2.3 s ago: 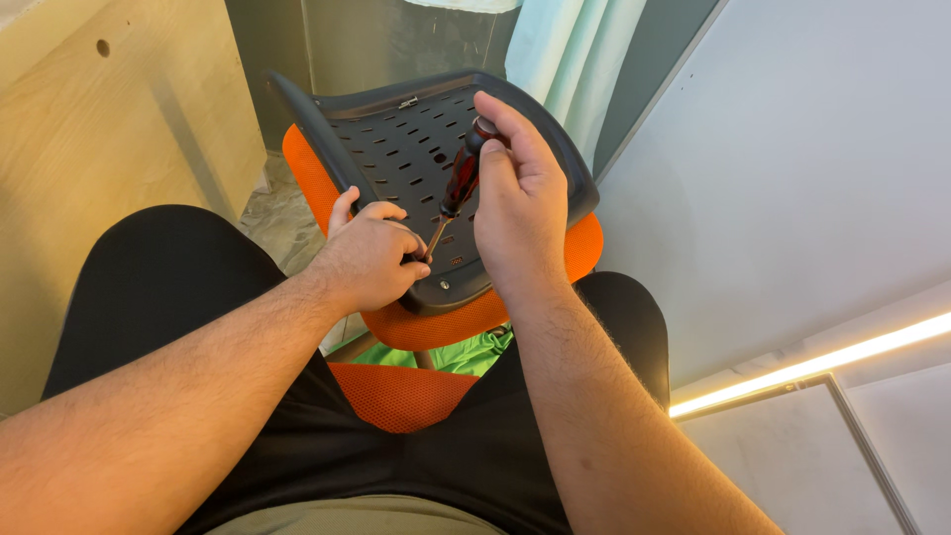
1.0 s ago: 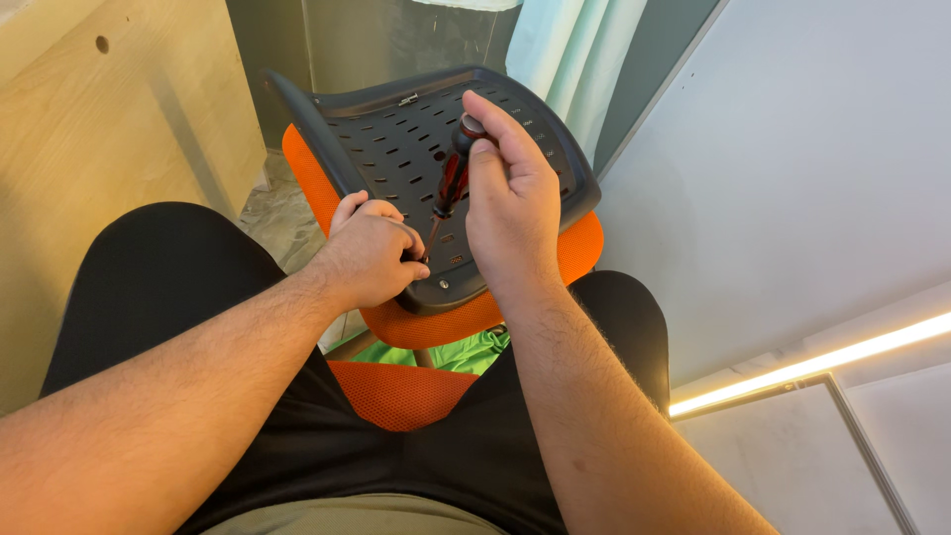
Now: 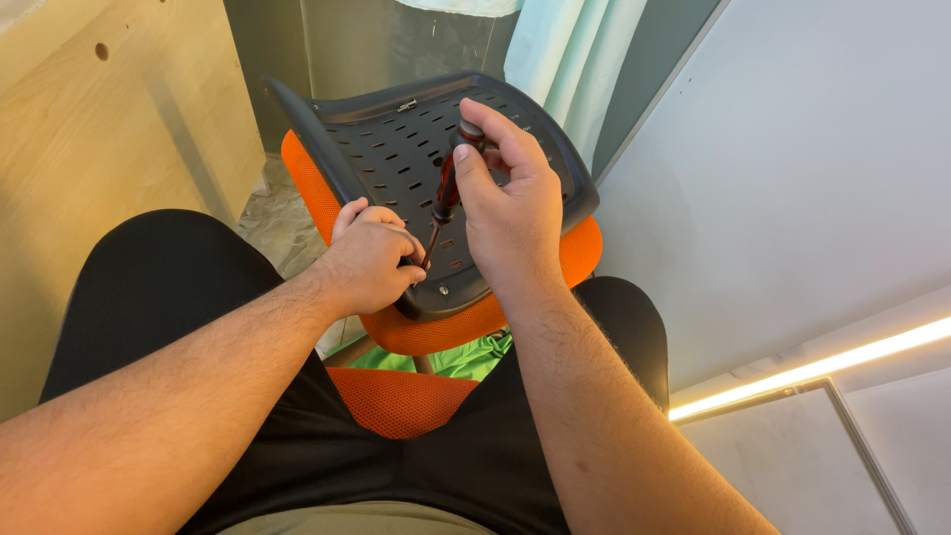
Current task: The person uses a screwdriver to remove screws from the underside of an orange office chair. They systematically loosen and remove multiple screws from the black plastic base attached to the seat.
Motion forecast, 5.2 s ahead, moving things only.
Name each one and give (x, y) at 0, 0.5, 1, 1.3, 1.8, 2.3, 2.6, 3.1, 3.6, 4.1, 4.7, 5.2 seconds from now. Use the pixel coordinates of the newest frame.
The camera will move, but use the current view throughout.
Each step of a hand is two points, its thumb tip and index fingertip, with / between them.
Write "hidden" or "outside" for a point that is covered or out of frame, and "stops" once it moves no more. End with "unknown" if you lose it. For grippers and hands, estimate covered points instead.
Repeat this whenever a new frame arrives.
red and black screwdriver: (449, 187) (454, 186) (451, 193) (450, 193) (457, 185) (455, 190) (456, 188) (451, 189) (458, 187) (454, 187) (459, 189) (496, 189)
right hand: (465, 149)/(464, 111) (471, 147)/(469, 104) (462, 150)/(467, 112) (465, 151)/(468, 111) (476, 145)/(472, 100) (476, 148)/(475, 108) (477, 147)/(481, 104) (468, 148)/(474, 102) (481, 144)/(477, 98) (474, 148)/(491, 101) (461, 173)/(482, 111) (513, 170)/(554, 122)

